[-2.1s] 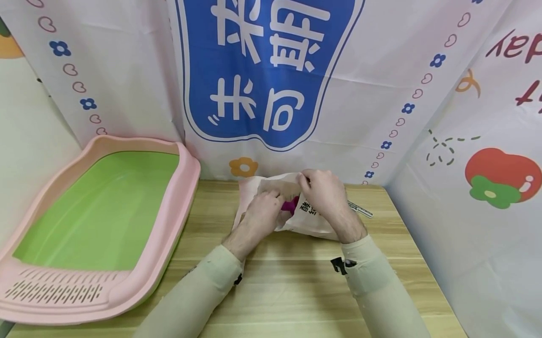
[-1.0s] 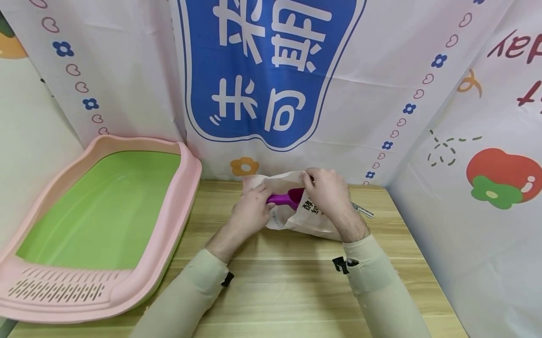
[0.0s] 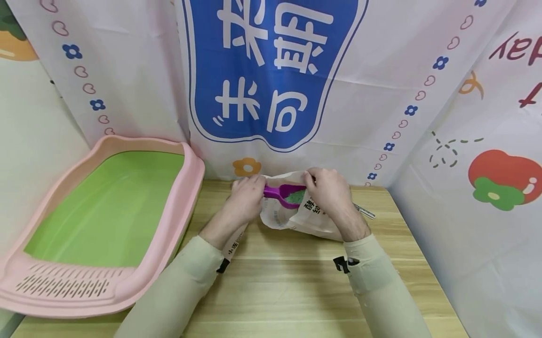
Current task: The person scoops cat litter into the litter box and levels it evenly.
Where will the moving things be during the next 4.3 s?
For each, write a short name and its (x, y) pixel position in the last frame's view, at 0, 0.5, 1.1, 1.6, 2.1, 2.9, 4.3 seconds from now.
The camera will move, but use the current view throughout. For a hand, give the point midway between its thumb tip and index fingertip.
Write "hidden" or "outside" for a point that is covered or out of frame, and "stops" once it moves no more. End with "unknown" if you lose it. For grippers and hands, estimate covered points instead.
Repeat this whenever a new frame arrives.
purple plastic scoop: (285, 195) (288, 193) (279, 192) (265, 191) (249, 190) (224, 178) (153, 150)
left hand: (255, 192) (259, 191) (252, 189) (236, 186) (221, 185) (193, 175) (117, 153)

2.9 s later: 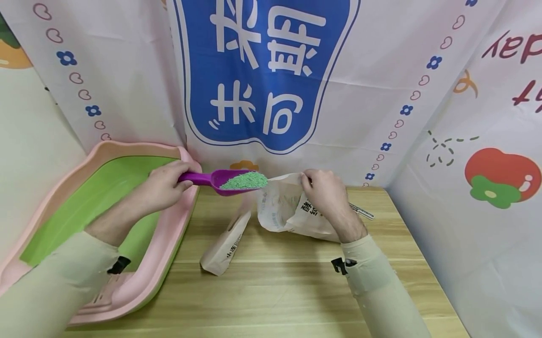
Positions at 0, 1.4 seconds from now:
purple plastic scoop: (220, 181) (149, 154)
left hand: (189, 178) (112, 159)

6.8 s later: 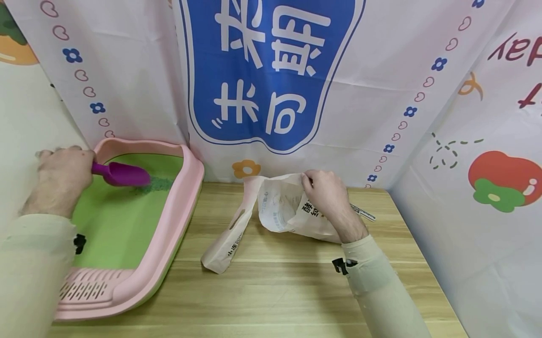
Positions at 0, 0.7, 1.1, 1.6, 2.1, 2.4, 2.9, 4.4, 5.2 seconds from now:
purple plastic scoop: (118, 174) (123, 156) (136, 148) (149, 143) (177, 149) (190, 155) (212, 166) (268, 204) (278, 212)
left hand: (81, 170) (88, 156) (99, 150) (105, 143) (133, 148) (147, 152) (173, 160) (239, 195) (254, 202)

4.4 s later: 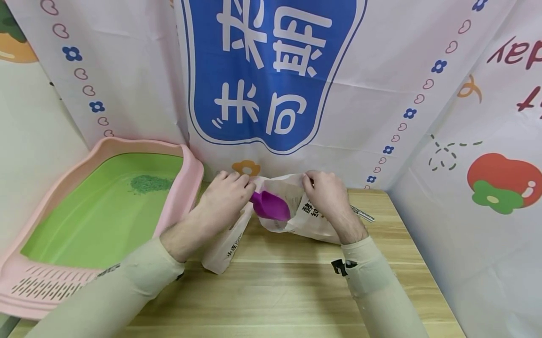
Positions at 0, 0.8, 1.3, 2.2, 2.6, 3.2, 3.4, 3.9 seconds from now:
purple plastic scoop: (268, 205) (277, 212) (279, 214) (285, 212) (286, 211) (287, 214) stops
left hand: (239, 195) (254, 202) (259, 204) (264, 206) (266, 208) (272, 217) stops

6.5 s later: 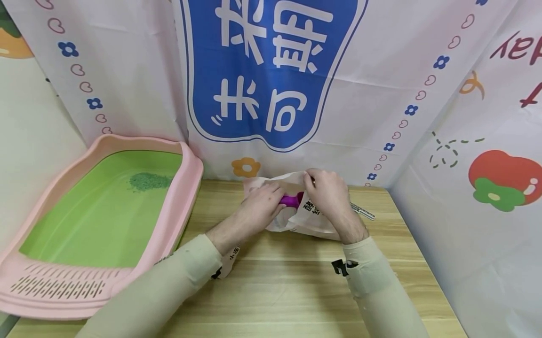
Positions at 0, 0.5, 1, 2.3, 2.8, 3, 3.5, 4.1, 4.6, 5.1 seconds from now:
purple plastic scoop: (292, 200) (290, 198) (284, 195) (258, 193) (251, 193) (246, 192) (230, 182) (207, 170) (184, 159) (158, 151)
left hand: (278, 202) (274, 196) (263, 193) (232, 191) (224, 190) (219, 189) (200, 182) (177, 172) (152, 163) (125, 155)

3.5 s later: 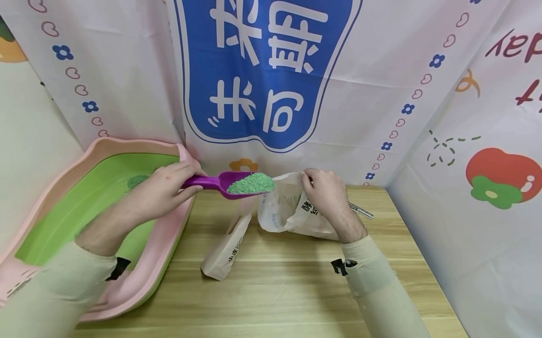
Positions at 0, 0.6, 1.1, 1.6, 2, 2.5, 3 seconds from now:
purple plastic scoop: (227, 184) (204, 172) (181, 161) (155, 154) (137, 155) (124, 162) (121, 172)
left hand: (198, 184) (174, 174) (148, 165) (122, 158) (102, 161) (86, 169) (84, 178)

